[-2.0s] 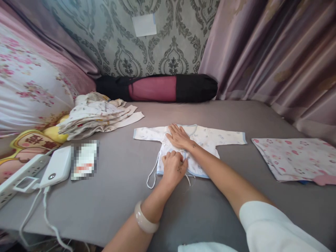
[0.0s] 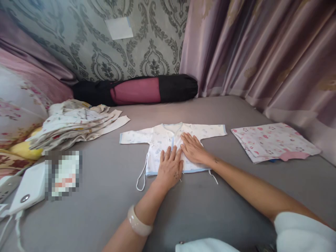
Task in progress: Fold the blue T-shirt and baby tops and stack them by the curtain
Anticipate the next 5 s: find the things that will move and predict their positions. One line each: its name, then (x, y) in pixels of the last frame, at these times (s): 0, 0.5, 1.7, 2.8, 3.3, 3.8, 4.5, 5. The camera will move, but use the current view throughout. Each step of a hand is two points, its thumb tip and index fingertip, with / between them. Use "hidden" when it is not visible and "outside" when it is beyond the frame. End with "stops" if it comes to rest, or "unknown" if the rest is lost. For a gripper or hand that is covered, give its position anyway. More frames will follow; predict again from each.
left hand: (181, 162)/(182, 149) (183, 159)/(181, 152) (177, 157)/(170, 146) (143, 176)/(138, 176) (134, 174)/(134, 177) unknown
right hand: (182, 145)/(181, 136) (183, 123)/(180, 122) (163, 124)/(162, 124) unknown

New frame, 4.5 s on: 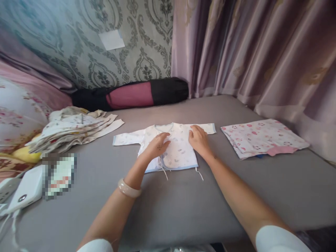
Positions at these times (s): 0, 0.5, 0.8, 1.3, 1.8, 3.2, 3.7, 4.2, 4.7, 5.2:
white baby top with blue trim: (168, 146) (166, 146) (166, 146) (166, 146) (166, 145) (162, 148) (161, 148) (158, 147) stops
left hand: (169, 141)/(171, 136) (180, 135)/(183, 132) (183, 134)/(182, 128) (187, 135)/(183, 127) (189, 136)/(185, 127) (160, 140)/(158, 132) (158, 142)/(158, 130) (159, 143)/(163, 135) stops
right hand: (191, 132)/(189, 128) (206, 130)/(207, 126) (206, 130)/(211, 127) (209, 124)/(208, 126) (213, 119)/(212, 120) (176, 126)/(174, 123) (160, 138)/(160, 136) (162, 136)/(165, 131) (174, 131)/(180, 125) (167, 129)/(174, 123)

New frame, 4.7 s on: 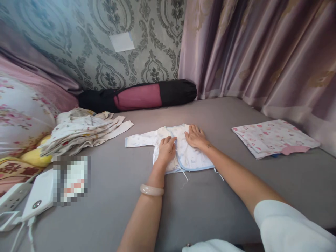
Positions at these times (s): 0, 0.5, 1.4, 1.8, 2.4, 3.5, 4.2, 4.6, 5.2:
left hand: (173, 144)/(176, 138) (173, 143)/(175, 137) (164, 139)/(166, 136) (159, 139)/(162, 136) (155, 139)/(157, 135) (143, 138)/(143, 134) (128, 142)/(124, 142) (131, 143)/(125, 145) (130, 137)/(127, 137)
right hand: (186, 132)/(190, 126) (180, 131)/(184, 125) (170, 134)/(171, 128) (167, 134)/(167, 127) (160, 136)/(159, 130) (183, 129)/(187, 124) (177, 131)/(178, 124) (158, 138)/(158, 130) (156, 139)/(157, 131)

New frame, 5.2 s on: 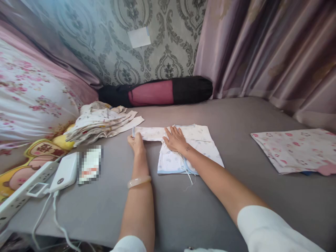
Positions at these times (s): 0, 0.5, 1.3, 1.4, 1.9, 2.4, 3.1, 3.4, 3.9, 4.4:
left hand: (140, 133)/(137, 132) (143, 126)/(144, 123) (165, 123)/(165, 126) (171, 123)/(170, 127) (163, 131)/(163, 125) (170, 138)/(173, 131) (181, 136)/(180, 130) (182, 136)/(180, 130) stops
right hand: (164, 137)/(166, 128) (163, 137)/(166, 129) (187, 128)/(183, 130) (190, 129)/(185, 131) (190, 129)/(187, 130) (193, 133)/(195, 128) (184, 139)/(182, 130) (185, 139)/(182, 131) unknown

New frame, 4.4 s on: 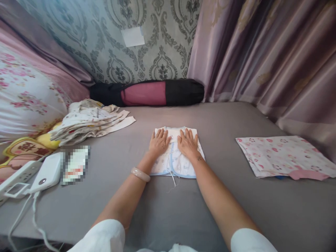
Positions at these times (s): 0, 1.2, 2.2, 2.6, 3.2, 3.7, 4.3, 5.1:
white baby top with blue trim: (175, 151) (175, 151) (175, 151) (175, 152) (176, 153) (176, 155) (177, 144) (177, 140)
left hand: (170, 138)/(168, 131) (171, 161)/(170, 149) (151, 164)/(150, 157) (150, 164)/(147, 158) (153, 168)/(153, 167) (150, 170)/(149, 168) (155, 163)/(158, 150) (160, 149)/(160, 138)
right hand: (179, 137)/(181, 130) (175, 158)/(177, 147) (201, 166)/(198, 157) (207, 167)/(206, 159) (203, 172)/(202, 175) (208, 174)/(205, 175) (204, 168)/(201, 151) (197, 150)/(194, 139)

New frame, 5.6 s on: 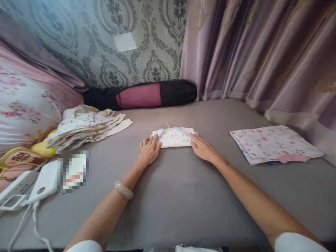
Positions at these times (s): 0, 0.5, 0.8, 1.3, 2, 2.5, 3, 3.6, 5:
left hand: (161, 144)/(157, 134) (159, 143)/(157, 136) (159, 142)/(156, 136) (171, 138)/(169, 131) (170, 137)/(167, 132) (160, 137)/(156, 132) (170, 136)/(171, 129) (170, 136)/(170, 131) (165, 137)/(160, 132)
right hand: (193, 142)/(190, 133) (193, 140)/(192, 130) (193, 139)/(193, 134) (178, 137)/(176, 131) (177, 137)/(177, 130) (187, 134)/(192, 128) (173, 136)/(171, 128) (174, 137)/(174, 130) (180, 137)/(184, 130)

